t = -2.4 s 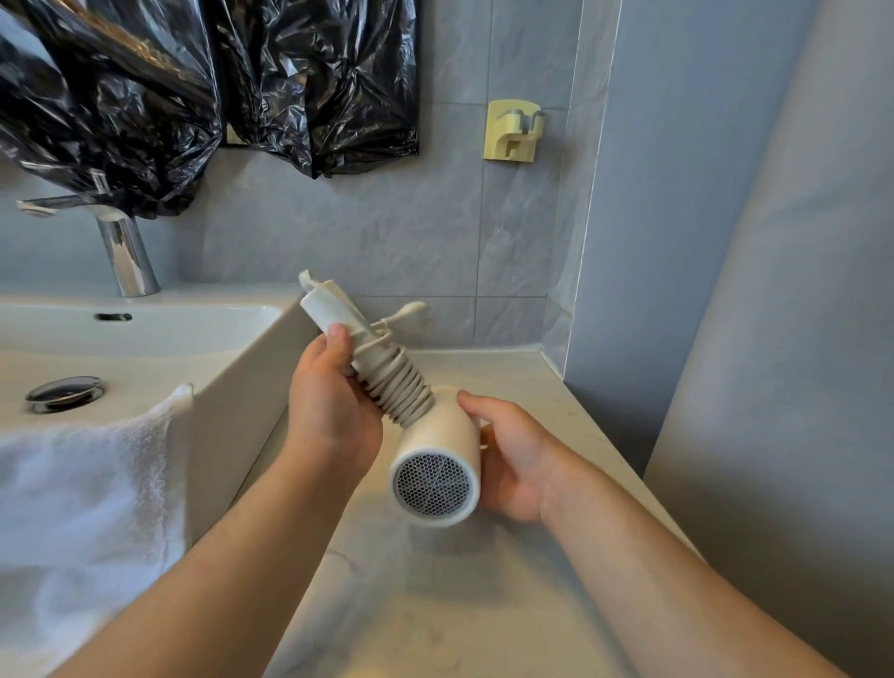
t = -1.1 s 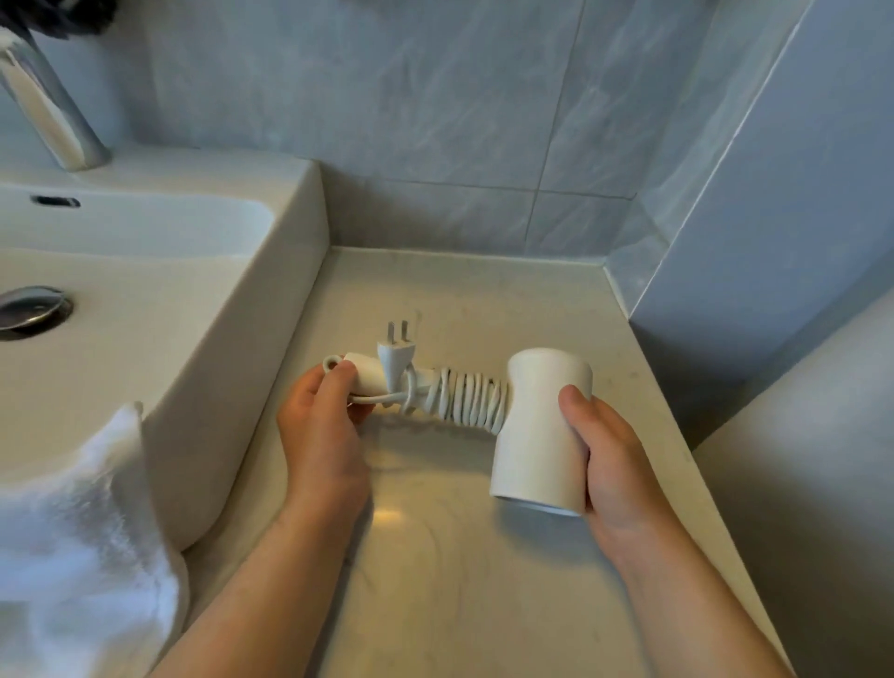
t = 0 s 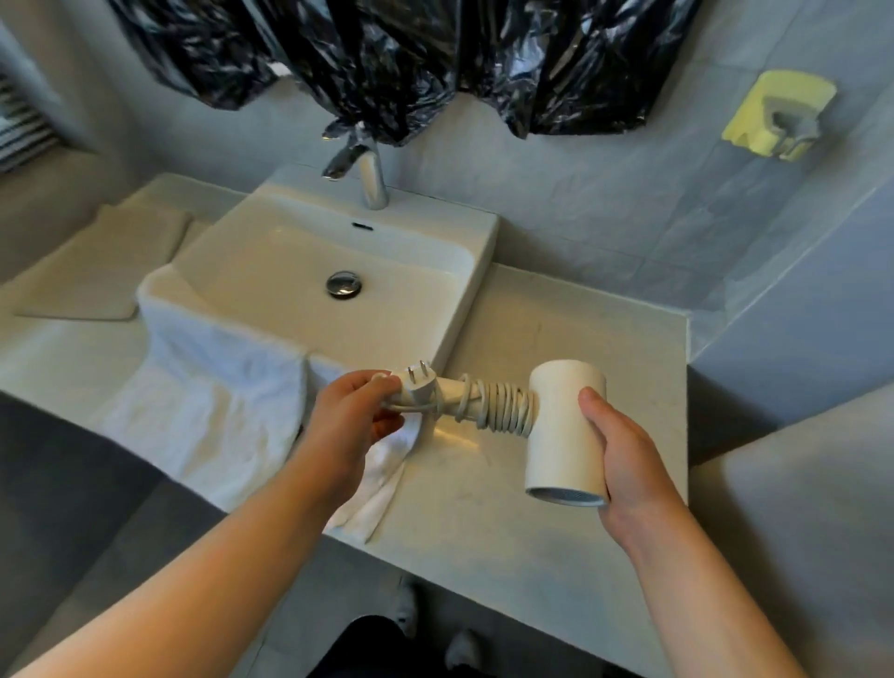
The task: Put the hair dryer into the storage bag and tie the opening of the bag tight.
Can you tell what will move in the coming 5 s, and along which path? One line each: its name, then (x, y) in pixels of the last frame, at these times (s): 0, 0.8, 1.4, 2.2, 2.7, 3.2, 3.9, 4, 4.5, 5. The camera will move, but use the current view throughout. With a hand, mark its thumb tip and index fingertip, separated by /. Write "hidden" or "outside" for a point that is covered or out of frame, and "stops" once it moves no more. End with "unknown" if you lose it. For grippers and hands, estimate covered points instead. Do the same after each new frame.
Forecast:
white hair dryer: (528, 417) (88, 375) outside (104, 228) (141, 233) (153, 231) (140, 244) (136, 247) (100, 271) (89, 323)
beige drawstring storage bag: (106, 261) (106, 261) (106, 261) (106, 261) (123, 271) (103, 276) (103, 249) (126, 236) (151, 266) (159, 259)
left hand: (391, 381)/(403, 381) outside outside outside/(24, 202) (99, 284)/(111, 275) (99, 259)/(119, 257) (104, 237)/(107, 240) (112, 235)/(109, 237) (62, 298)/(84, 287) (113, 267)/(110, 273)
right hand: (578, 392)/(565, 403) (120, 331)/(130, 348) outside (113, 210)/(133, 225) (142, 215)/(167, 238) (155, 213)/(177, 233) (136, 226)/(168, 250) (131, 231)/(162, 254) (98, 264)/(122, 278) (86, 314)/(114, 333)

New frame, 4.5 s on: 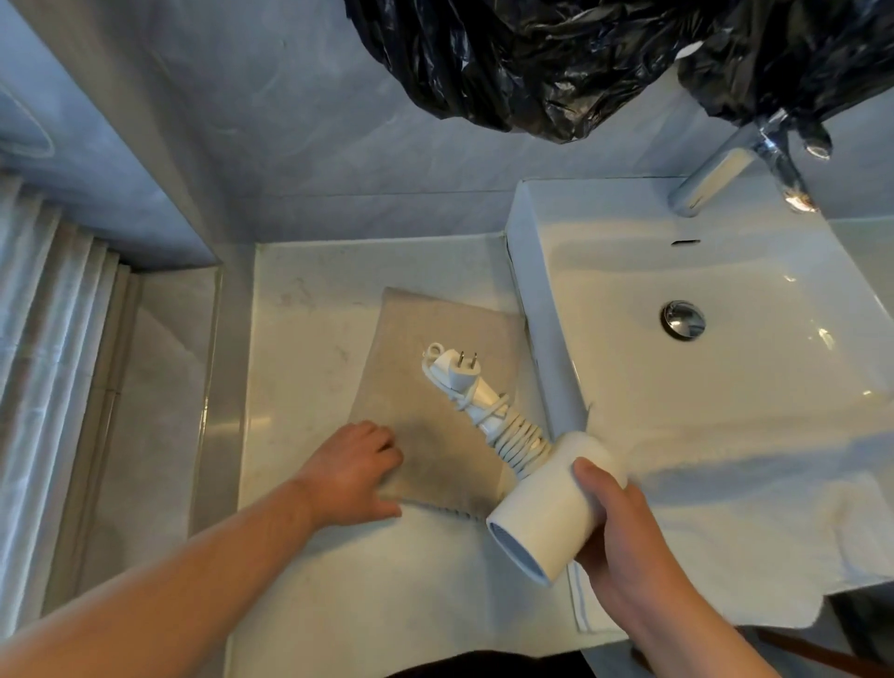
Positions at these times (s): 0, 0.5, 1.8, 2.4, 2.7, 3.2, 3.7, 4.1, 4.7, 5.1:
white hair dryer: (534, 468) (528, 538) (446, 505) (453, 504) (464, 535) (445, 516) (464, 495) (464, 491) hidden hidden
beige drawstring storage bag: (436, 405) (437, 388) (386, 385) (384, 391) (431, 413) (425, 399) (422, 414) (408, 400) (410, 394) (411, 390)
left hand: (391, 519)/(379, 483) (397, 434)/(390, 443) (405, 475)/(425, 460) (454, 533)/(409, 483) (442, 532)/(405, 498) (385, 513)/(385, 513) (385, 545)/(395, 546) (452, 525)/(420, 456) (427, 481)/(427, 446) (419, 477)/(419, 434)
right hand: (571, 466)/(570, 460) (558, 534)/(562, 529) (465, 485)/(486, 498) (489, 453)/(478, 456) (519, 517)/(512, 517) (469, 555)/(475, 462) (468, 522)/(484, 442) (464, 506)/(485, 448) (496, 481)/(511, 490) (489, 483)/(502, 488)

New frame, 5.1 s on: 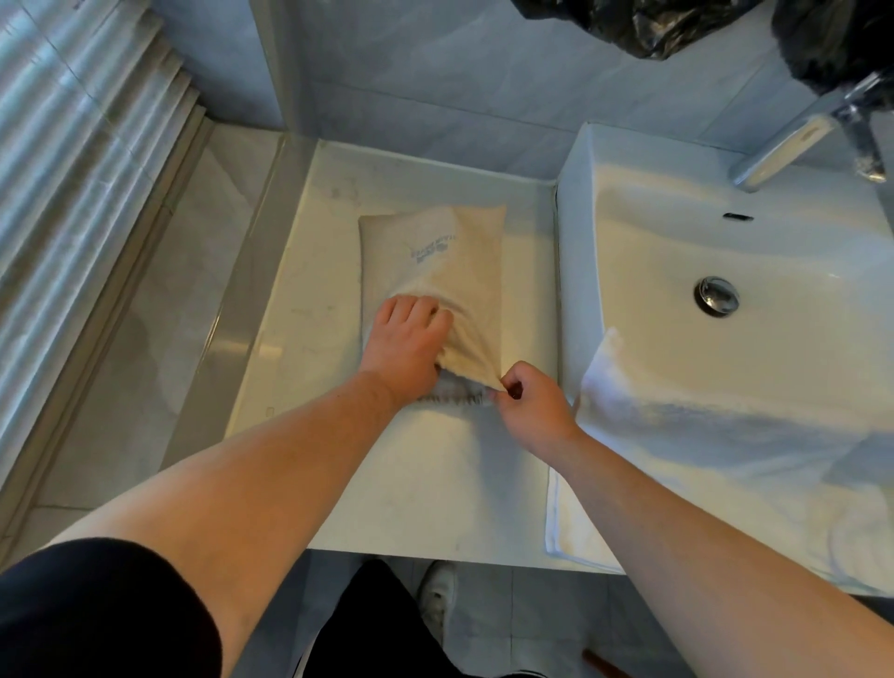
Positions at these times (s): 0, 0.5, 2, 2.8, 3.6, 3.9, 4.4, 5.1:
beige drawstring storage bag: (434, 294) (434, 295) (431, 351) (448, 364) (545, 444) (760, 643) outside outside
left hand: (424, 372)/(434, 331) (380, 375)/(365, 365) (313, 435)/(326, 424) (435, 291)/(423, 300) (507, 330)/(513, 336) (738, 461)/(760, 513) outside outside
right hand: (491, 388)/(503, 395) (504, 397)/(505, 389) (553, 505)/(541, 492) (525, 410)/(512, 420) (643, 505)/(608, 482) outside outside outside

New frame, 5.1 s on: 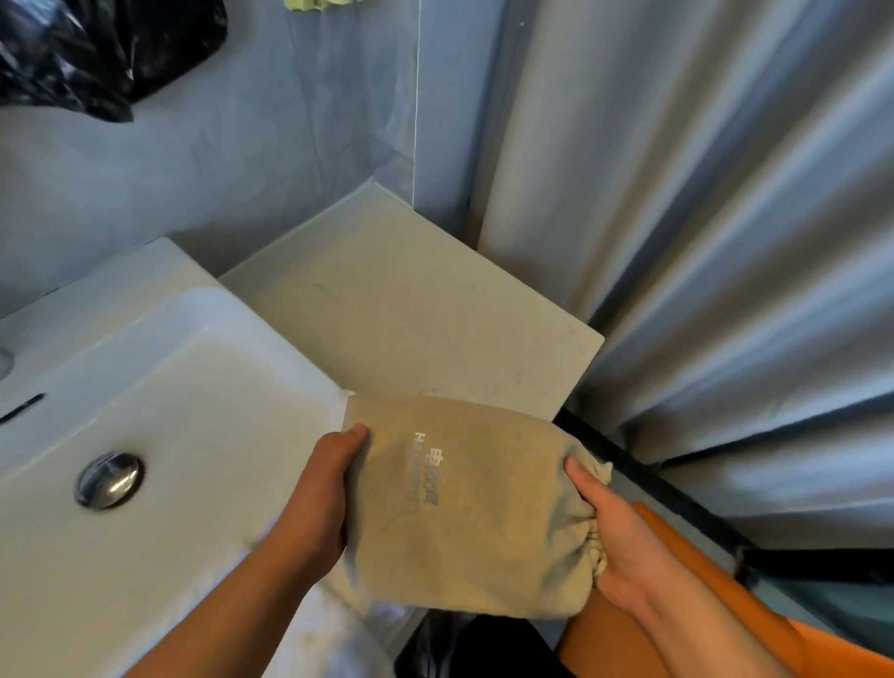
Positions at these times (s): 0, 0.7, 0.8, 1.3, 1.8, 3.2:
beige drawstring storage bag: (468, 505) (510, 336) (515, 322) (471, 296) (393, 264) (337, 241)
left hand: (361, 426)/(398, 441) (420, 317)/(442, 322) (429, 308)/(447, 315) (389, 285)/(391, 309) (316, 265)/(332, 277) (324, 268)/(289, 251)
right hand: (561, 458)/(530, 468) (549, 275)/(530, 301) (549, 260)/(533, 287) (492, 236)/(482, 269) (407, 215)/(404, 239) (372, 224)/(363, 202)

